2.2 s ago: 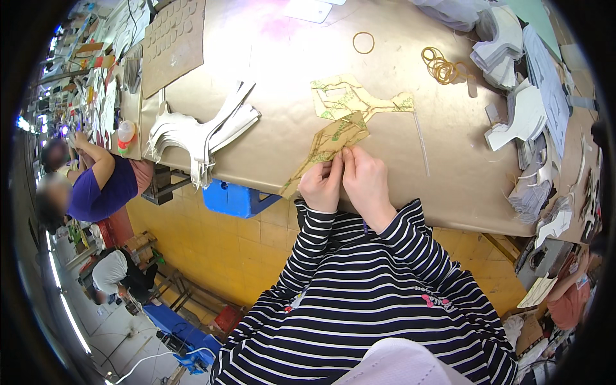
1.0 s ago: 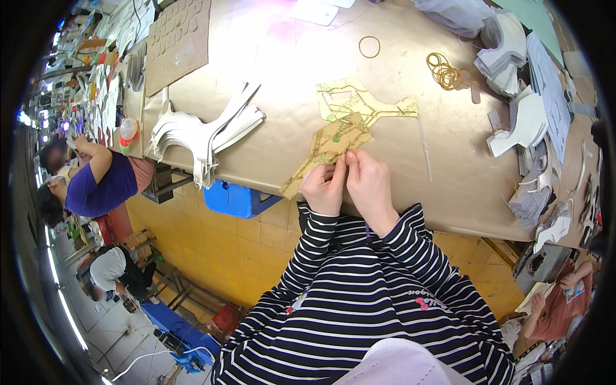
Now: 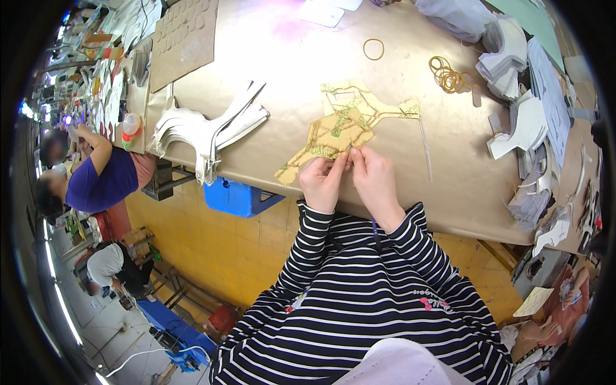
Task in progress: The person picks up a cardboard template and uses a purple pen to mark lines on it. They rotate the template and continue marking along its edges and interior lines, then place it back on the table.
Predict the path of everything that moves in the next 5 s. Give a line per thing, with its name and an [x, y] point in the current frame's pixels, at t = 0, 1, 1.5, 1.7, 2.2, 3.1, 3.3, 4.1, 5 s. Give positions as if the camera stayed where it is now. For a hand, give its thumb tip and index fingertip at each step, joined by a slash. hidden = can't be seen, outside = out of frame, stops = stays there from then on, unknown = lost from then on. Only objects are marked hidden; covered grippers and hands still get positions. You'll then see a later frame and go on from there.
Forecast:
tan slotted cardboard template: [335, 134] [344, 138] [348, 140] [350, 141] [354, 141] [378, 173] [386, 201] [416, 210] [420, 195]
purple pen: [374, 227] [397, 187] [400, 214] [400, 214] [389, 230] [408, 205] [419, 229] hidden hidden
left hand: [341, 156]/[340, 160] [346, 166]/[347, 152] [349, 162]/[348, 161] [348, 161]/[348, 160] [349, 161]/[347, 166] [347, 165]/[369, 156] [366, 186]/[373, 163] [390, 212]/[381, 220] [390, 192]/[400, 202]
right hand: [355, 150]/[352, 158] [372, 153]/[364, 153] [360, 161]/[357, 172] [360, 162]/[358, 172] [363, 163]/[360, 164] [379, 169]/[373, 185] [384, 185]/[376, 190] [416, 185]/[408, 179] [420, 186]/[411, 178]

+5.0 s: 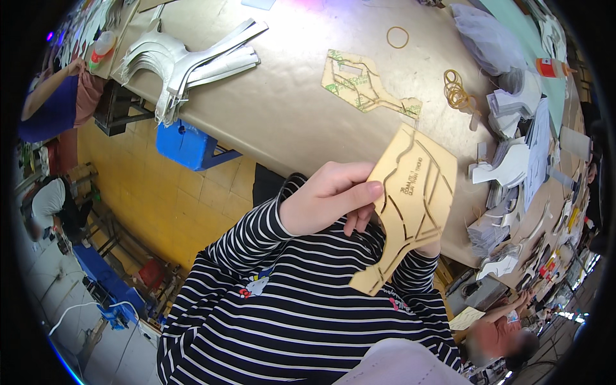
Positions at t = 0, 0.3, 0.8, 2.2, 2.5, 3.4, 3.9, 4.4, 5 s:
tan slotted cardboard template: [410, 197] [409, 211] [408, 210] [407, 209] [407, 206] [404, 211] [403, 216] [408, 259] [342, 144]
purple pen: hidden hidden hidden hidden hidden hidden hidden [396, 200] [375, 215]
left hand: [382, 186]/[385, 198] [379, 172]/[380, 200] [377, 171]/[380, 195] [370, 174]/[388, 193] [369, 172]/[388, 189] [373, 168]/[368, 198] [374, 179]/[364, 196] [383, 204]/[373, 216] [341, 147]/[350, 163]
right hand: [401, 185]/[393, 175] [399, 188]/[390, 179] [392, 195]/[382, 184] [380, 209]/[369, 197] [378, 210]/[366, 197] [394, 195]/[380, 181] [384, 199]/[371, 185] [398, 192]/[384, 178] [363, 179]/[349, 191]

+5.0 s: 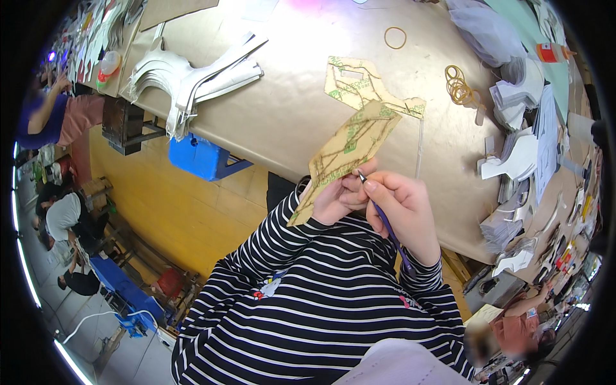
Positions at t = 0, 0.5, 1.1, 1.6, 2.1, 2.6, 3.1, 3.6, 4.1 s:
tan slotted cardboard template: [348, 149] [393, 210] [407, 225] [404, 224] [404, 225] [406, 220] [401, 239] [402, 225] [395, 229]
left hand: [347, 152]/[357, 167] [371, 160]/[374, 185] [380, 181]/[369, 209] [380, 179]/[366, 209] [380, 183]/[368, 208] [382, 186]/[370, 207] [378, 190]/[367, 219] [372, 187]/[361, 212] [375, 183]/[364, 211]
right hand: [370, 182]/[357, 195] [371, 197]/[362, 184] unknown

